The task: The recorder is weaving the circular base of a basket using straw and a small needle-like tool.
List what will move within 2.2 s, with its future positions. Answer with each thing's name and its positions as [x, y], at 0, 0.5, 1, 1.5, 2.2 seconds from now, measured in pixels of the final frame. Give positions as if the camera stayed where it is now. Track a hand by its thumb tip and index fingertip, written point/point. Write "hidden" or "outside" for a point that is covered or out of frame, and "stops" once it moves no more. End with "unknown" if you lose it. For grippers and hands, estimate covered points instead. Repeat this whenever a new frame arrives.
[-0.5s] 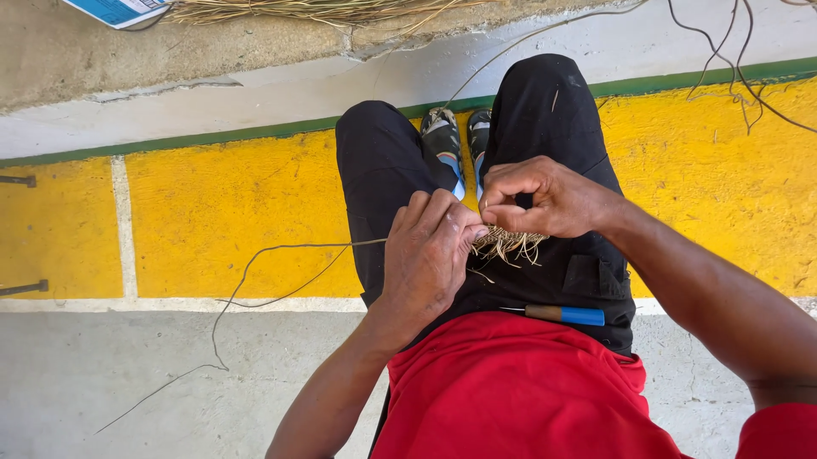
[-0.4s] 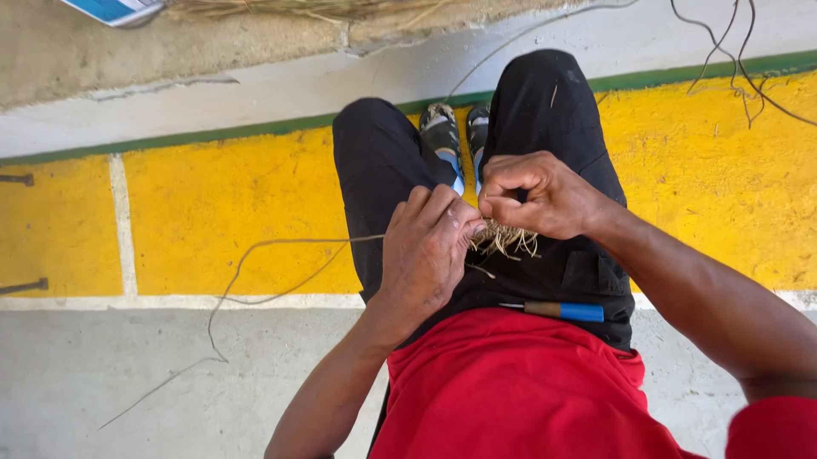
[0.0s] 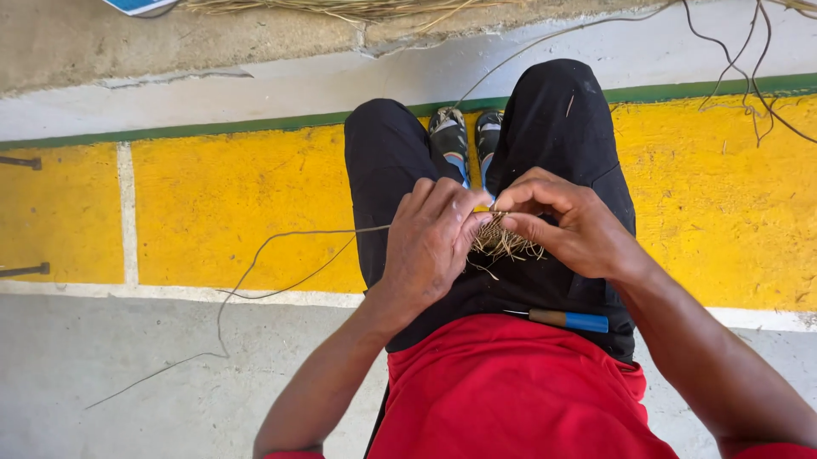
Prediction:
woven straw basket base: [499, 236] [491, 229] [495, 227] [494, 230] [507, 216]
long thin weaving strand: [272, 237] [219, 227] [232, 231] [218, 201] [260, 222]
left hand: [482, 221]/[485, 201] [475, 217]/[476, 192] [475, 208]/[487, 190] [479, 206]/[492, 189] [488, 199]/[489, 185]
right hand: [504, 223]/[499, 212] [509, 212]/[501, 197] [510, 208]/[501, 193] [509, 208]/[502, 194] [543, 283]/[546, 260]

